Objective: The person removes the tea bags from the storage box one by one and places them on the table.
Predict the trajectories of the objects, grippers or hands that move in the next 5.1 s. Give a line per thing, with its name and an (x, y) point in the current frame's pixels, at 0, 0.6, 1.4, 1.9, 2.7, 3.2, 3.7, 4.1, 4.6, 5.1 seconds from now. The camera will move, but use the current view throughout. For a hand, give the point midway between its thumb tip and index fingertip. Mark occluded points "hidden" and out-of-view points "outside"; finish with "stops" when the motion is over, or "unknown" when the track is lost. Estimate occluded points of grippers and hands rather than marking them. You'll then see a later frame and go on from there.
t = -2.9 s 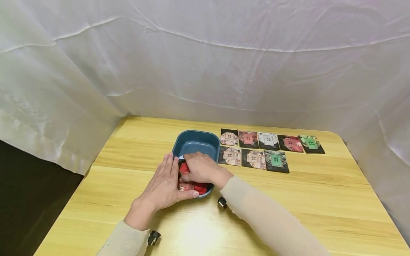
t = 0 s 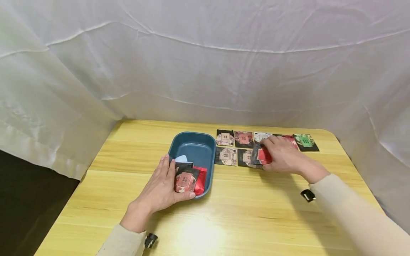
black tea bag with bright red label: (261, 155) (296, 157) (292, 160) (290, 161) (295, 161) stops
black tea bag with pink label: (186, 180) (186, 180) (186, 180) (186, 180) (186, 180) (185, 179) (183, 173) stops
right hand: (263, 154) (296, 156) (294, 159) (291, 157) (225, 149) (187, 174) (190, 174) (188, 167) (187, 170) (188, 171)

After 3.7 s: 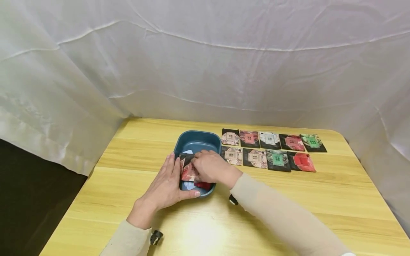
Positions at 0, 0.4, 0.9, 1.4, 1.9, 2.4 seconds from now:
black tea bag with pink label: (189, 171) (190, 169) (189, 170) (190, 170) (190, 170) (200, 162)
right hand: (195, 173) (193, 165) (192, 169) (193, 170) (193, 169) (200, 161)

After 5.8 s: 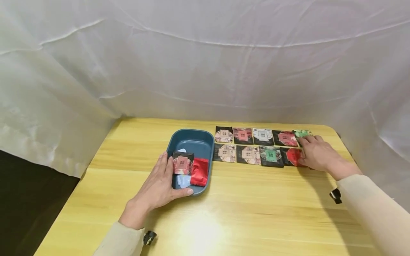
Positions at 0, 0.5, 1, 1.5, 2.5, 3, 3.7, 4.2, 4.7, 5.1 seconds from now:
black tea bag with pink label: (183, 164) (183, 164) (183, 164) (179, 164) (178, 164) (182, 153) (218, 152) (229, 169) (222, 178) (221, 177)
right hand: (299, 148) (249, 145) (197, 155) (182, 163) (182, 163) (188, 152) (224, 153) (234, 169) (228, 179) (227, 179)

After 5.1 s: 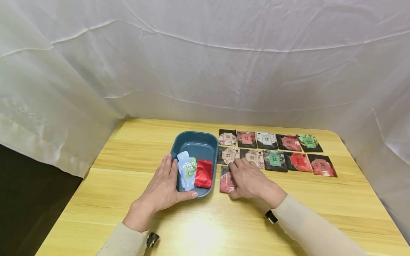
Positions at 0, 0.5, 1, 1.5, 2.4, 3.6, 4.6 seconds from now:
black tea bag with pink label: (227, 180) (226, 181) (228, 188) stops
shiny red foil tea packet: (204, 174) (204, 174) (204, 174) (200, 175) (197, 179) (192, 167) (223, 165)
right hand: (231, 182) (231, 181) (226, 168) (203, 169) (202, 175) (195, 165) (224, 162)

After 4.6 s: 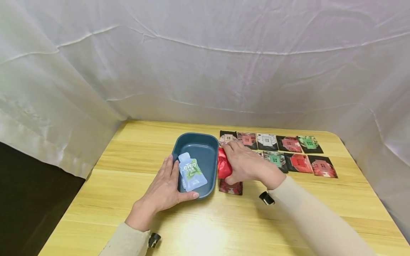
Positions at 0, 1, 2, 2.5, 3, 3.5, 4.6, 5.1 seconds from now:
shiny red foil tea packet: (224, 164) (261, 178) (253, 184) (252, 184) (250, 176) stops
right hand: (225, 162) (261, 177) (254, 184) (254, 185) (243, 174) (201, 167) (195, 168) (196, 160)

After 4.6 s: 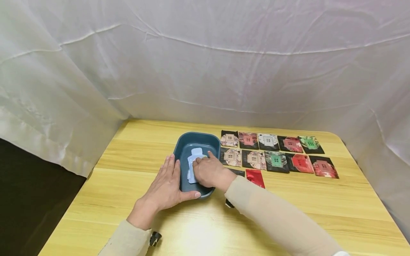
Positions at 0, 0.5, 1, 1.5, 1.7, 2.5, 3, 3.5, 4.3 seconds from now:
light blue tea sachets: (195, 165) (197, 167) (195, 169) (195, 169) (195, 169) (193, 168) (194, 169) (194, 167) (199, 155)
right hand: (196, 168) (198, 160) (192, 165) (192, 167) (192, 169) (191, 168) (192, 171) (191, 167) (194, 157)

